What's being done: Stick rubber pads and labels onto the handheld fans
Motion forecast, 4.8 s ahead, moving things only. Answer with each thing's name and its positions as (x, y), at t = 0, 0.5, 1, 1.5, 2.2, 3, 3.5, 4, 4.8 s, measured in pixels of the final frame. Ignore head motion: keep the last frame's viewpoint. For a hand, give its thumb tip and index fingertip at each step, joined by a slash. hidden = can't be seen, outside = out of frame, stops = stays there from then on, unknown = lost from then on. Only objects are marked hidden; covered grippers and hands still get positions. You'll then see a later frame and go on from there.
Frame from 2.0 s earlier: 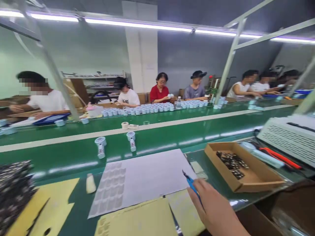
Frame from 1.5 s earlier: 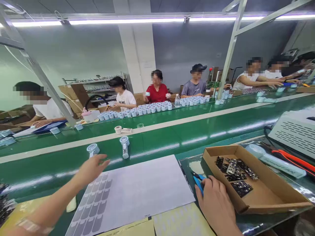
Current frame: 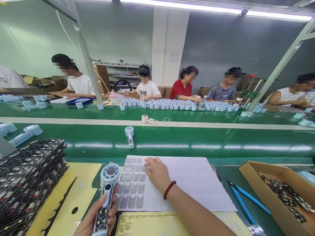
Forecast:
light blue handheld fan: (106, 197) (107, 195) (114, 204) (112, 207) (101, 221) outside hidden hidden (124, 201)
gray rubber pad: hidden (147, 160) (117, 230) (114, 233) outside hidden hidden hidden hidden
left hand: (111, 197)/(116, 188) (109, 193)/(115, 187) (117, 195)/(118, 192) (113, 197)/(114, 198) (109, 220)/(113, 213) outside unknown
right hand: (146, 170)/(142, 162) (145, 161)/(146, 155) (119, 234)/(128, 206) (116, 235)/(125, 212) (162, 210)/(159, 205) (134, 219)/(131, 226) (133, 220)/(134, 226) (136, 213)/(140, 221) (127, 220)/(130, 227)

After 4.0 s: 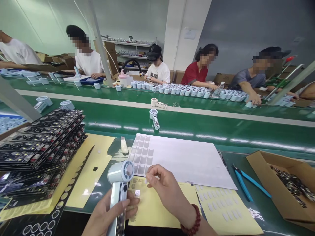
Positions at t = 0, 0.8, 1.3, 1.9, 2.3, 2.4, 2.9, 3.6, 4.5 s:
light blue handheld fan: hidden (138, 163) (142, 130) (143, 109) (144, 116) stops
light blue handheld fan: (155, 119) (155, 119) (155, 119) (155, 119) (163, 106) (162, 101) (123, 164) (121, 184) (114, 183)
gray rubber pad: hidden hidden hidden hidden hidden hidden (142, 181) (127, 197) (111, 215)
right hand: (146, 175)/(149, 182) (138, 179)/(141, 183) (155, 155)/(154, 146) (155, 156)/(148, 145) (156, 155)/(148, 148) (155, 155)/(148, 147) (147, 174)/(153, 157) (130, 198)/(136, 174) (141, 186)/(140, 192)

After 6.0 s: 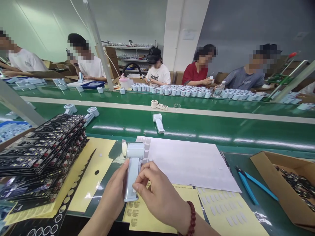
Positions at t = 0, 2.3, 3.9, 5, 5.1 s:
light blue handheld fan: (133, 169) (178, 126) stops
light blue handheld fan: (91, 115) (122, 107) hidden (125, 181) (125, 180)
gray rubber pad: hidden hidden (127, 199) (119, 212) (119, 211)
left hand: (130, 159)/(136, 158) (128, 108)/(127, 111) unknown

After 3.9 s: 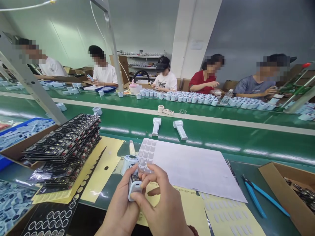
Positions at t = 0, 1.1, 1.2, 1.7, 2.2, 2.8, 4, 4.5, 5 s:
light blue handheld fan: hidden (133, 176) (134, 175) (135, 175) (142, 168) (145, 154) (152, 124) stops
light blue handheld fan: (97, 112) (97, 112) (97, 112) (97, 112) (97, 112) (97, 112) hidden (140, 103) (143, 157)
gray rubber pad: (135, 191) (126, 204) (126, 203) (127, 203) hidden hidden hidden hidden hidden
right hand: (138, 191)/(145, 165) (148, 189)/(149, 193) (146, 193)/(147, 197) (148, 188)/(150, 194) (143, 183)/(144, 187) (160, 166)/(157, 165) unknown

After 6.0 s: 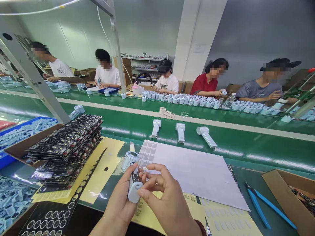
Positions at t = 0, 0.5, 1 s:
light blue handheld fan: (133, 176) (133, 175) (124, 173)
gray rubber pad: (135, 192) (135, 191) (121, 198)
left hand: (139, 166)/(138, 166) (140, 165)/(136, 167) (131, 169)/(133, 167)
right hand: (139, 192)/(144, 172) (139, 193)/(142, 171) (147, 184)/(149, 182)

